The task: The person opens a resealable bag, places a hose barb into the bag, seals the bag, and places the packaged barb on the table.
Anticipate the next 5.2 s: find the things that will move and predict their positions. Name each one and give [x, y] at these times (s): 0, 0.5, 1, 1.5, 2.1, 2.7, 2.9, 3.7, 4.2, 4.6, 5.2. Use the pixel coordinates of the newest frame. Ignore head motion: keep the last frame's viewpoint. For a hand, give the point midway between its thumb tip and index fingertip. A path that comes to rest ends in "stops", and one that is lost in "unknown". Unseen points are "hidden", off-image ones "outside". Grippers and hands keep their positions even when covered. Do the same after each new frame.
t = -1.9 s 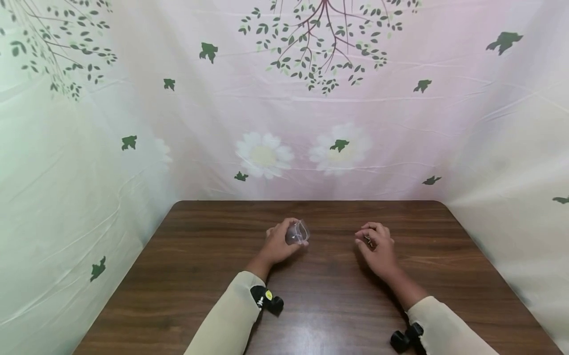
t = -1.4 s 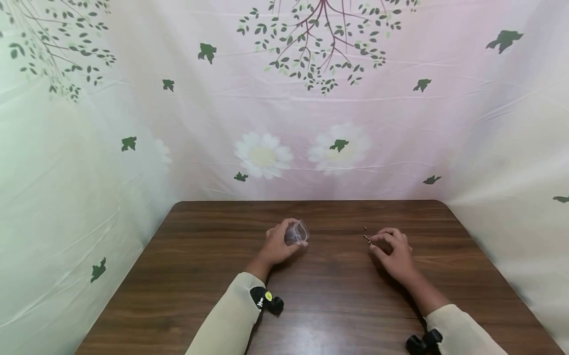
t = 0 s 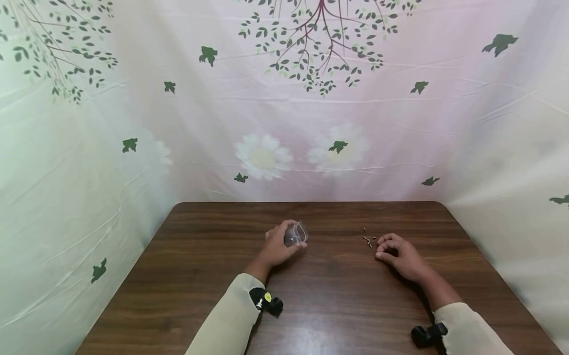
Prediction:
small metal hose barb: [377, 255] [371, 233] [342, 229] [319, 227] [302, 228] hidden hidden hidden hidden hidden hidden
right hand: [383, 257] [379, 236] [349, 231] [324, 230] [307, 231] [310, 234] [319, 232] [359, 232] [373, 239] [376, 244] [377, 246]

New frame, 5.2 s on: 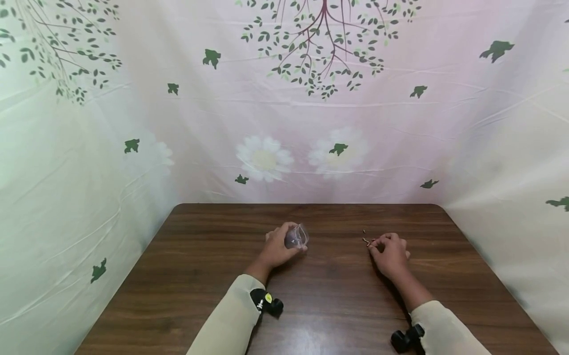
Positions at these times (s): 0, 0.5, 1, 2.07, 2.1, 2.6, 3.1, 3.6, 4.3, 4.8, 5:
small metal hose barb: [369, 246] [358, 238] [334, 234] [306, 234] [306, 234] hidden hidden hidden hidden hidden hidden
right hand: [377, 250] [366, 241] [341, 238] [312, 236] [312, 235] [332, 235] [355, 237] [371, 235] [382, 242] stops

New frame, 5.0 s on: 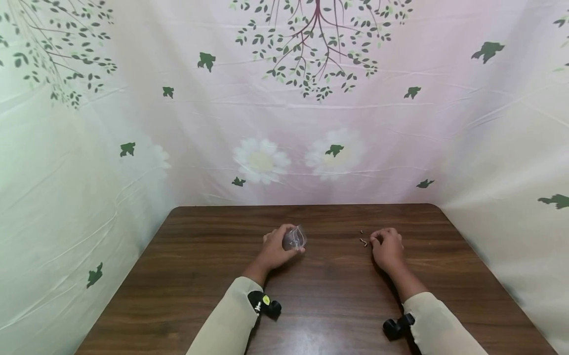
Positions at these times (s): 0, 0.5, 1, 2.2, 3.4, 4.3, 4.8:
small metal hose barb: [370, 240] [361, 230] [334, 228] [303, 232] hidden hidden hidden
right hand: [379, 241] [368, 232] [339, 230] [307, 235] [353, 231] [371, 231] [370, 232]

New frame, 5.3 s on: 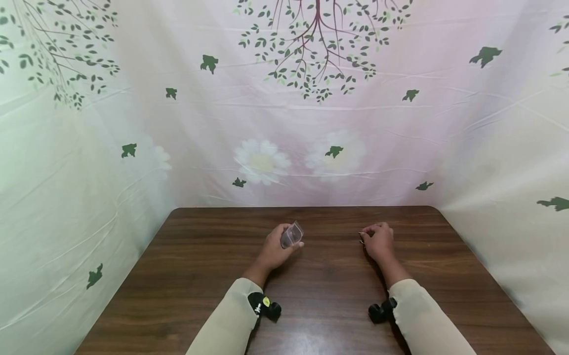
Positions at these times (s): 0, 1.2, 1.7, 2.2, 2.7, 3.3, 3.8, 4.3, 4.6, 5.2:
small metal hose barb: [361, 234] [361, 230] [348, 227] [321, 227] [310, 227] [304, 230] hidden hidden hidden hidden
right hand: [369, 235] [369, 232] [355, 229] [326, 230] [316, 230] [309, 231] [336, 229] [356, 231] [361, 232] [367, 239]

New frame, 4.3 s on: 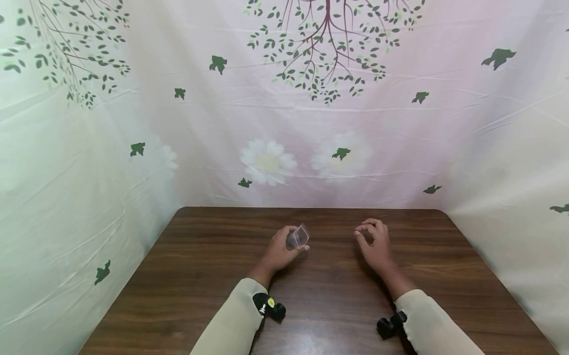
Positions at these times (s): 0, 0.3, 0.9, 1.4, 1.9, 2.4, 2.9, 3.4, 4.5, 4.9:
small metal hose barb: hidden hidden [366, 242] [365, 243] [365, 240] [355, 231] [329, 230] [311, 230] hidden hidden
right hand: [362, 234] [367, 235] [373, 242] [373, 246] [372, 241] [362, 234] [335, 233] [315, 233] [330, 232] [353, 230]

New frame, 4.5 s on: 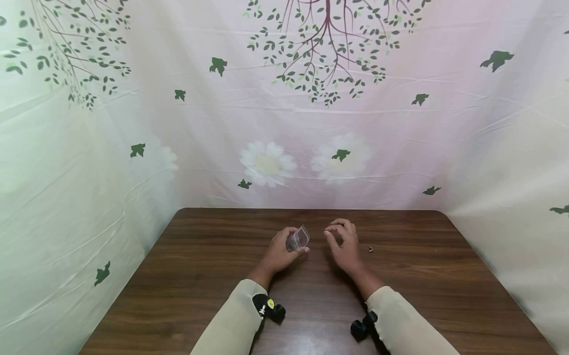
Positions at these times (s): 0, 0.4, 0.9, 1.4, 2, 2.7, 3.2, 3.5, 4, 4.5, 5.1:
small metal hose barb: [372, 248] [372, 248] [372, 248] [372, 248] [372, 248] [371, 246] [371, 246] [371, 247] [370, 242] [362, 233] [332, 234]
right hand: [330, 234] [353, 232] [368, 235] [373, 236] [379, 246] [378, 248] [379, 247] [378, 249] [378, 245] [369, 235] [338, 236]

